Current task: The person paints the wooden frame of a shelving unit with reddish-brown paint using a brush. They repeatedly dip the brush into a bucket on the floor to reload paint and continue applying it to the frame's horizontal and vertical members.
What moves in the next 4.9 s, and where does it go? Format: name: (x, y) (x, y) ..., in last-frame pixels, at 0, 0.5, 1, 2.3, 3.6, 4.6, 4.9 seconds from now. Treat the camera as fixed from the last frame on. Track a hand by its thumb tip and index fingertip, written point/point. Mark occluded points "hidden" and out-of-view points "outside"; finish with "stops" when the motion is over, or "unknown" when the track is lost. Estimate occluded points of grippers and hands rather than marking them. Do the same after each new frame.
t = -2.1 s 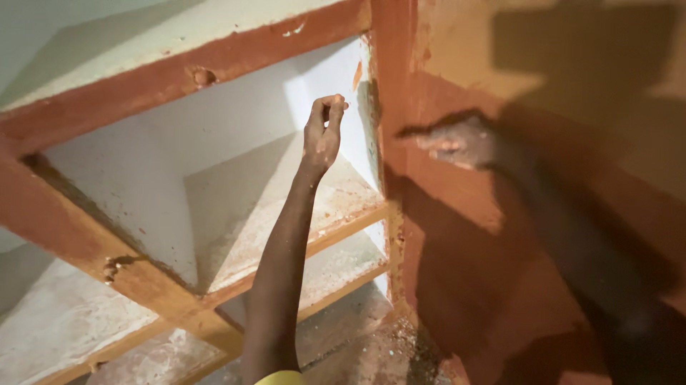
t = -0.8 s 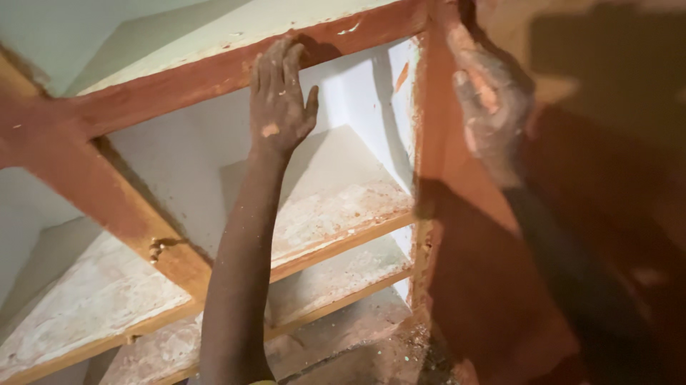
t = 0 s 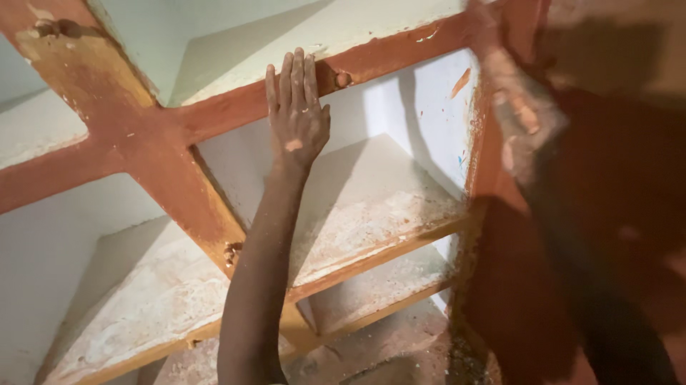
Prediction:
wide paintbrush with wooden handle: (497, 62) (521, 48) (465, 79) (391, 121) (417, 103) (414, 133) (408, 136)
left hand: (328, 107)/(307, 55) (335, 106)/(311, 54) (338, 113)/(323, 61) (300, 174)/(292, 173) (280, 122)/(242, 71) (282, 123)/(241, 78) (288, 121)/(245, 70)
right hand: (499, 95)/(500, 82) (542, 91)/(534, 64) (527, 120)/(510, 103) (417, 174)/(415, 160) (454, 146)/(449, 137) (415, 157)/(418, 136) (400, 153)/(407, 132)

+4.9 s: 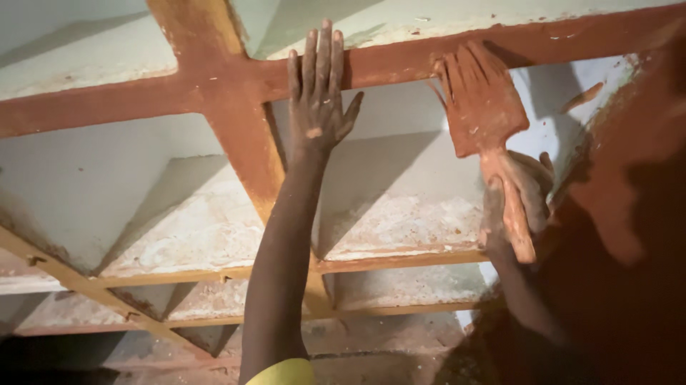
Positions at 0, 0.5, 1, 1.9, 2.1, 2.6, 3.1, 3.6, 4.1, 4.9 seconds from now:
wide paintbrush with wooden handle: (491, 148) (422, 147) (381, 145) (368, 138) (283, 145) (367, 125) (322, 131) (239, 143) (308, 131) (259, 135)
left hand: (362, 95)/(334, 32) (322, 108)/(298, 49) (267, 126)/(234, 77) (244, 154)/(208, 110) (242, 147)/(203, 103) (294, 174)/(249, 114) (330, 183)/(334, 140) (242, 208)/(249, 160) (308, 193)/(310, 140) (273, 193)/(267, 149)
right hand: (475, 164)/(491, 143) (415, 174)/(413, 155) (376, 161)/(380, 138) (332, 159)/(334, 142) (308, 170)/(308, 153) (356, 147)/(362, 133) (329, 174)/(347, 119) (334, 116)/(329, 62) (363, 87)/(367, 47) (341, 91)/(346, 53)

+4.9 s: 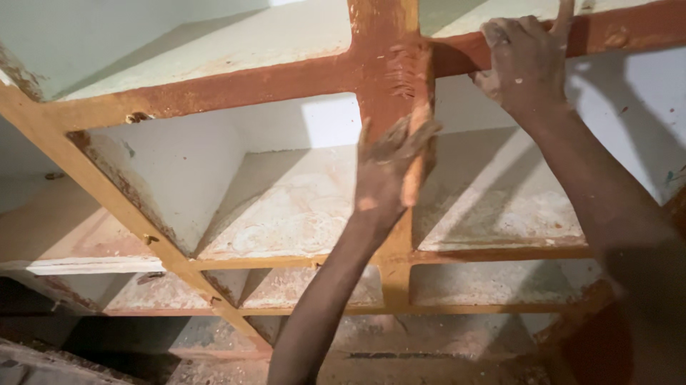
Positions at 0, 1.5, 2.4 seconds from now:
wide paintbrush with wooden handle: (419, 112) (384, 192) (392, 192)
left hand: (420, 171)/(431, 125) (376, 214)/(384, 203) (390, 209)/(399, 204)
right hand: (480, 76)/(498, 36) (475, 75)/(490, 36) (461, 108)/(475, 70)

